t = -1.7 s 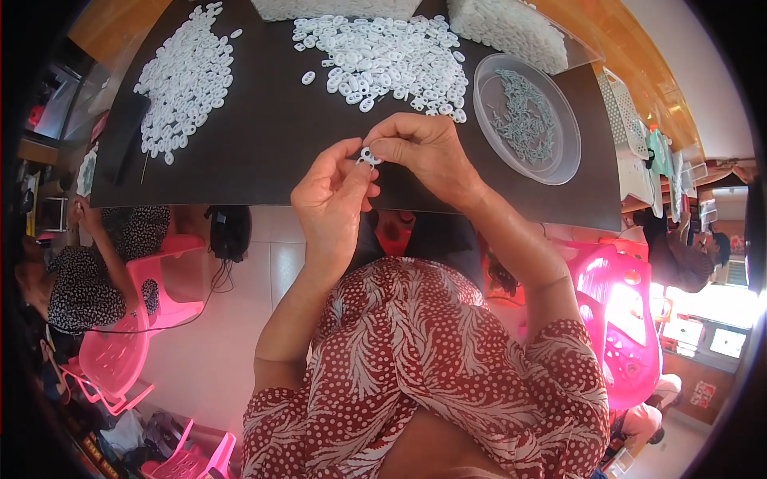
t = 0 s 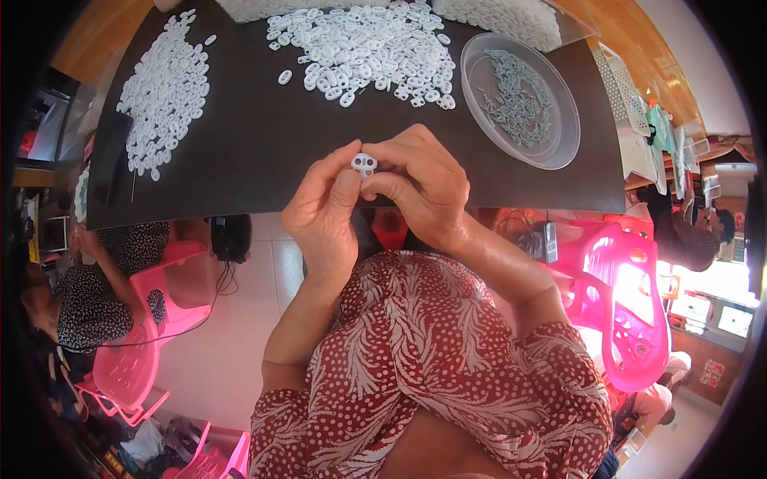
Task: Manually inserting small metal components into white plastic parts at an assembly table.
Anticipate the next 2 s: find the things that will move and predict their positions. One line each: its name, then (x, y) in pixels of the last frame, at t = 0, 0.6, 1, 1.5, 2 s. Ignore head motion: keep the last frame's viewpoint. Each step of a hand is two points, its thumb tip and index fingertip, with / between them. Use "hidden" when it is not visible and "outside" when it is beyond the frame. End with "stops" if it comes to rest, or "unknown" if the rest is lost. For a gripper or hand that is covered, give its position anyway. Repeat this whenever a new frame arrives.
white plastic two-hole cord lock: (364, 164) (356, 174) (355, 179) (356, 179) (350, 179)
left hand: (354, 169)/(358, 148) (340, 187)/(344, 165) (338, 189)/(345, 171) (337, 187)/(344, 177) (322, 193)/(337, 171)
right hand: (371, 183)/(372, 155) (356, 187)/(365, 161) (355, 188)/(364, 165) (355, 185)/(362, 166) (346, 196)/(356, 162)

